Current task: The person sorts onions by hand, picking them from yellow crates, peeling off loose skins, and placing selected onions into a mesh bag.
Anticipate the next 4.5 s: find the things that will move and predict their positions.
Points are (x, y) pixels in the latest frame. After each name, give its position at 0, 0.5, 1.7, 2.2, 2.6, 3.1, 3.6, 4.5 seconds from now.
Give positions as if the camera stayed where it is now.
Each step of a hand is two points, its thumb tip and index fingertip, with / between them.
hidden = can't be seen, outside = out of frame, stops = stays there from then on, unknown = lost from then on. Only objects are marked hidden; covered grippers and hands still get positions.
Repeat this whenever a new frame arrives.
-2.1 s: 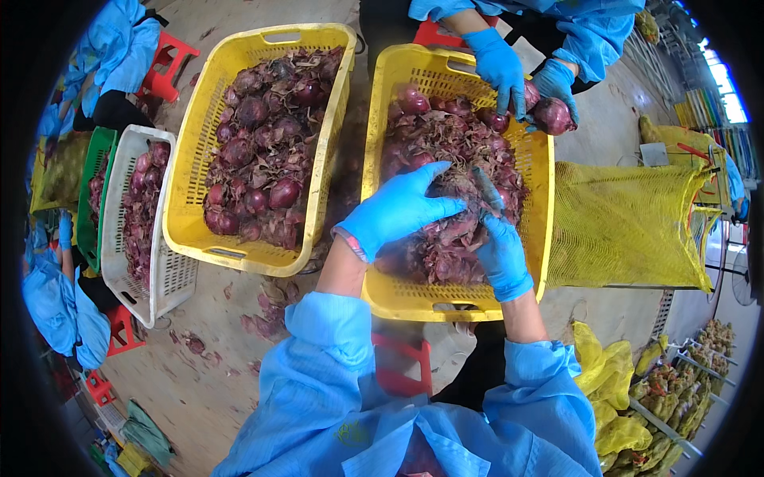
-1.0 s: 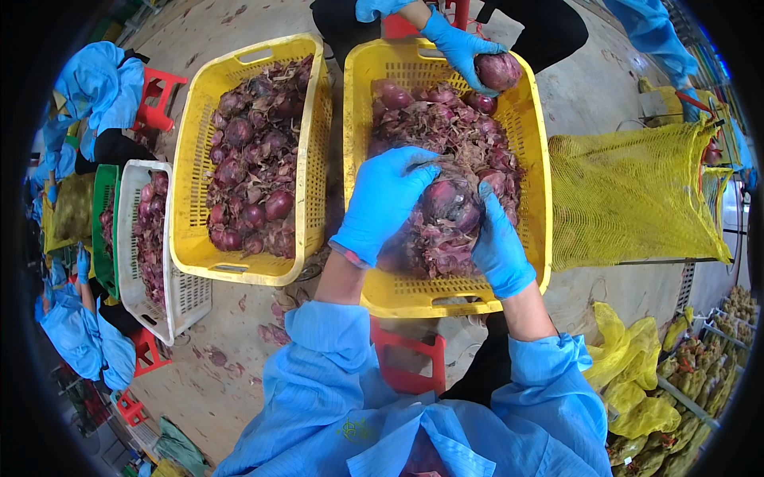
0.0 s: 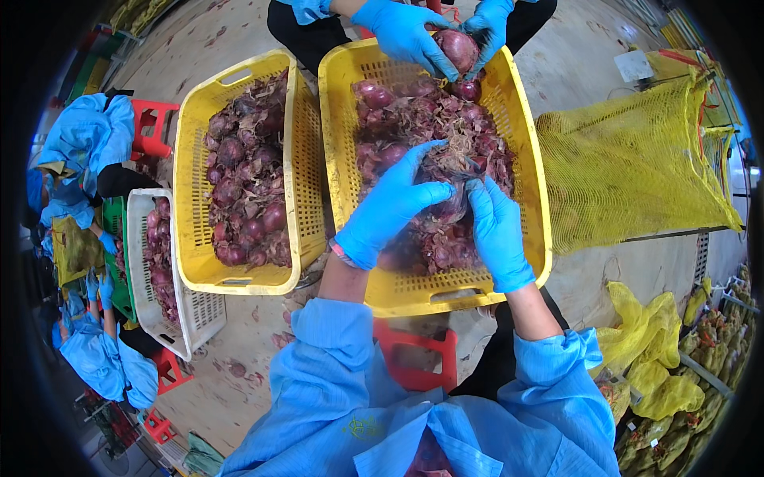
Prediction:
large red onion with loose skin: (446, 191) (438, 190) (448, 179) (434, 180) (449, 182) (439, 180) (431, 172) (438, 174)
left hand: (450, 185)/(448, 144) (410, 157)/(433, 150) (435, 161)/(439, 154) (405, 149)/(433, 149) (469, 185)/(453, 145) (426, 163)/(444, 152) (423, 159)/(427, 155) (419, 153)/(435, 149)
right hand: (467, 186)/(466, 174) (493, 173)/(475, 171) (466, 174)/(477, 156) (513, 154)/(505, 148) (476, 170)/(481, 158) (494, 162)/(489, 151) (446, 193)/(469, 151) (450, 199)/(460, 158)

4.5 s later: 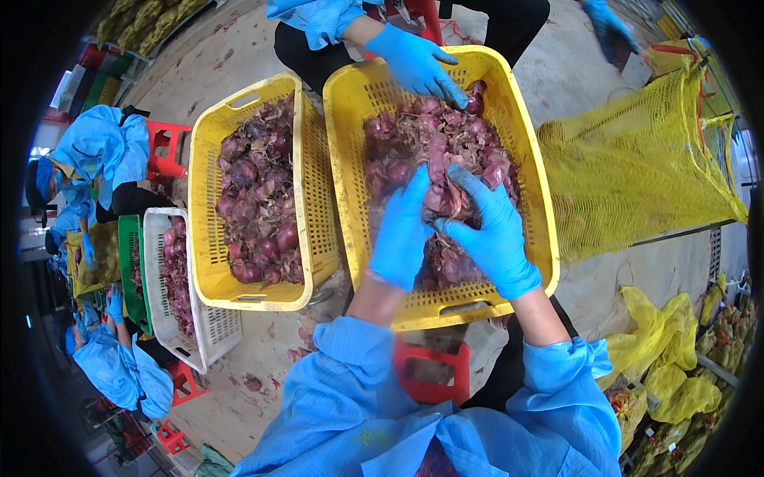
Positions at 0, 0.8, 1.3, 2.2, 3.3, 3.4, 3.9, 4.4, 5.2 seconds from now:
large red onion with loose skin: (442, 191) (453, 208) (451, 197) (259, 250) hidden hidden hidden hidden hidden
red onion: hidden hidden hidden hidden hidden hidden hidden (512, 256) (371, 231)
left hand: (420, 172)/(436, 167) (431, 173)/(459, 175) (446, 183)/(454, 170) (325, 156)/(307, 141) (312, 159)/(324, 144) (305, 158)/(317, 145) (311, 157)/(327, 143) (316, 155)/(327, 144) (307, 160)/(322, 145)
right hand: (451, 215)/(459, 175) (559, 153)/(555, 152) (470, 199)/(476, 165) (340, 217)/(342, 201) (441, 282)/(441, 248) (446, 278)/(444, 263) (481, 248)/(487, 223) (517, 240)/(521, 239) (361, 221)/(360, 214)

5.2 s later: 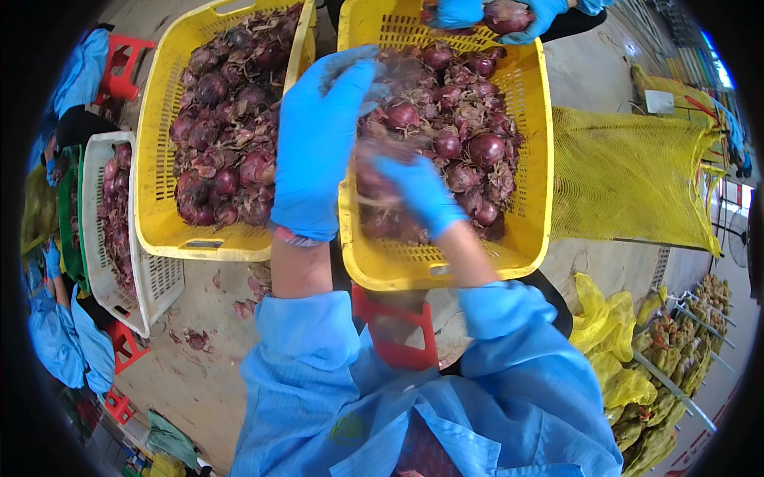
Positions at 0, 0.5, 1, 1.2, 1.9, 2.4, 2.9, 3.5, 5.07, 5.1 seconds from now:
large glossy red onion: (486, 149) (486, 149) (481, 152) (492, 153) (611, 159) (593, 158) (589, 159) (603, 178) (557, 146) (559, 143)
left hand: (361, 60)/(373, 50) (326, 53)/(336, 42) (416, 98)/(406, 82) (475, 160)/(452, 125) (526, 180)/(544, 110) (527, 150)/(534, 123) (515, 148)/(523, 125) (515, 146)/(525, 141) (477, 107)/(483, 104) (478, 109)/(483, 103)
right hand: (373, 157)/(365, 149) (428, 144)/(436, 123) (464, 159)/(480, 139) (463, 182)/(501, 115) (546, 167)/(556, 118) (545, 160)/(540, 124) (536, 163)/(533, 124) (543, 159)/(527, 132) (509, 164)/(519, 142) (507, 164)/(518, 143)

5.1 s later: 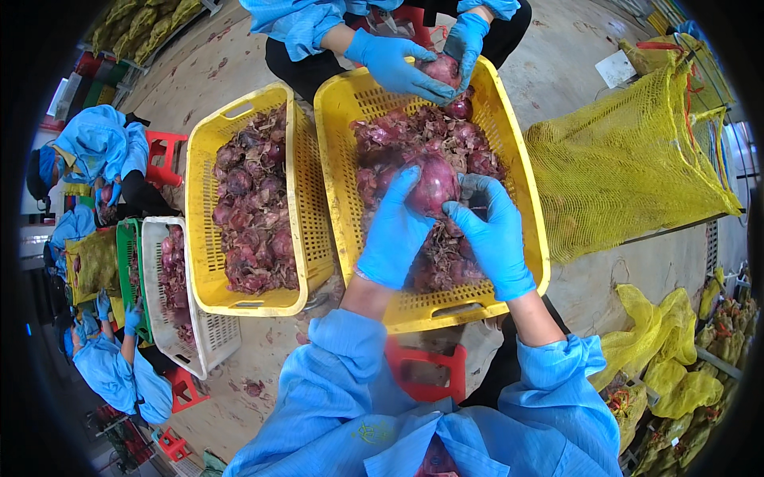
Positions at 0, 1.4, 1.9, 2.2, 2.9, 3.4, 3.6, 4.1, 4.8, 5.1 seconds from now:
large glossy red onion: (431, 186) (424, 189) (451, 202) (461, 200) (445, 186) (453, 203) (453, 201) (467, 212) (717, 128) hidden
left hand: (407, 170)/(424, 159) (399, 167)/(430, 161) (422, 177)/(431, 163) (458, 196)/(460, 168) (449, 193)/(439, 153) (459, 213)/(458, 167) (437, 192)/(453, 164) (470, 227)/(468, 169) (453, 197)/(456, 172) (404, 166)/(408, 151)
right hand: (448, 207)/(459, 185) (504, 185)/(517, 161) (445, 227)/(463, 172) (449, 224)/(477, 167) (479, 198)/(488, 166) (509, 180)/(510, 177) (506, 178)/(506, 159) (499, 182)/(500, 159) (708, 129)/(729, 125) (656, 143)/(660, 128)

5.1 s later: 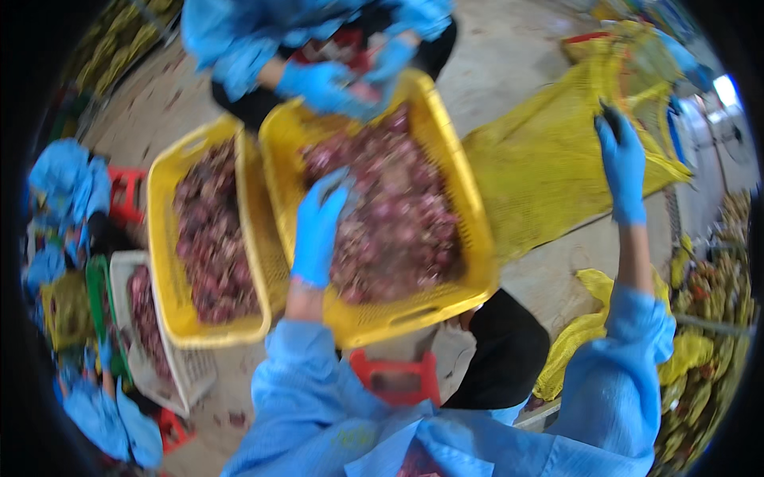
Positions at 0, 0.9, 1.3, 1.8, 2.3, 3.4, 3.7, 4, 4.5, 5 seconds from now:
round red onion: hidden (411, 232) (386, 215) (398, 219) (472, 206) hidden hidden hidden hidden hidden
pinkish red onion: hidden hidden hidden hidden hidden hidden hidden hidden (386, 230) (402, 215)
left hand: (349, 186)/(353, 172) (368, 240)/(359, 201) (396, 238)/(382, 183) (408, 241)/(395, 185) (382, 214)/(387, 192) (361, 204)/(362, 190) (329, 200)/(325, 190) (321, 212)/(316, 197) (384, 259)/(370, 201) (399, 231)/(392, 186)
right hand: (597, 130)/(601, 114) (401, 237)/(406, 225) (402, 214)/(395, 190) (411, 221)/(407, 193) (502, 192)/(456, 190) (636, 96)/(644, 82) (408, 246)/(401, 217) (398, 218)/(391, 198) (405, 206)/(383, 211) (403, 223)/(412, 183)

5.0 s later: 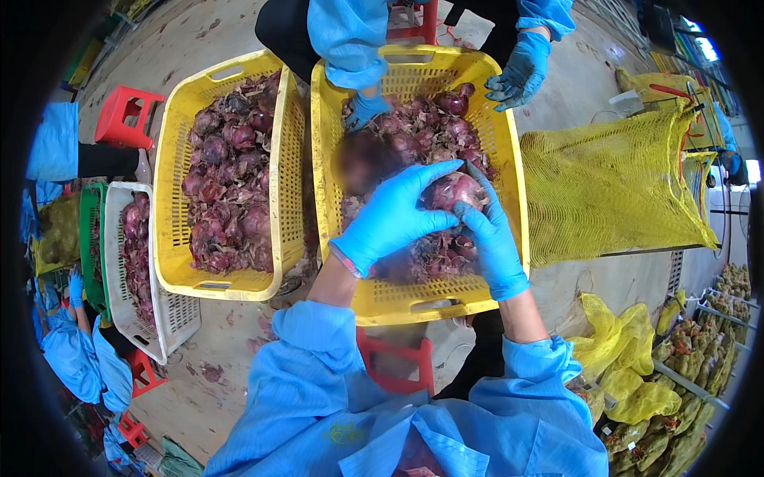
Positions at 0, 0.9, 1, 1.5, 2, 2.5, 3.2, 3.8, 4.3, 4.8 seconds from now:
pinkish red onion: (457, 199) (481, 205) (477, 208) (467, 200) (694, 174) hidden hidden hidden hidden hidden
red onion with dry skin: hidden hidden hidden hidden hidden hidden (419, 211) (344, 193) hidden hidden
left hand: (453, 216)/(455, 166) (471, 246)/(486, 170) (478, 241)/(484, 166) (462, 216)/(464, 171) (414, 212)/(417, 187) (371, 185)/(365, 164) (366, 191)/(362, 168) (337, 213)/(332, 157) (283, 162)/(251, 129) (296, 155)/(289, 133)
right hand: (459, 208)/(468, 167) (478, 228)/(497, 171) (473, 234)/(490, 169) (472, 207)/(469, 173) (699, 160)/(713, 161) (435, 235)/(434, 207) (441, 186)/(409, 186) (371, 176)/(334, 185) (309, 189)/(307, 179) (394, 234)/(405, 204)

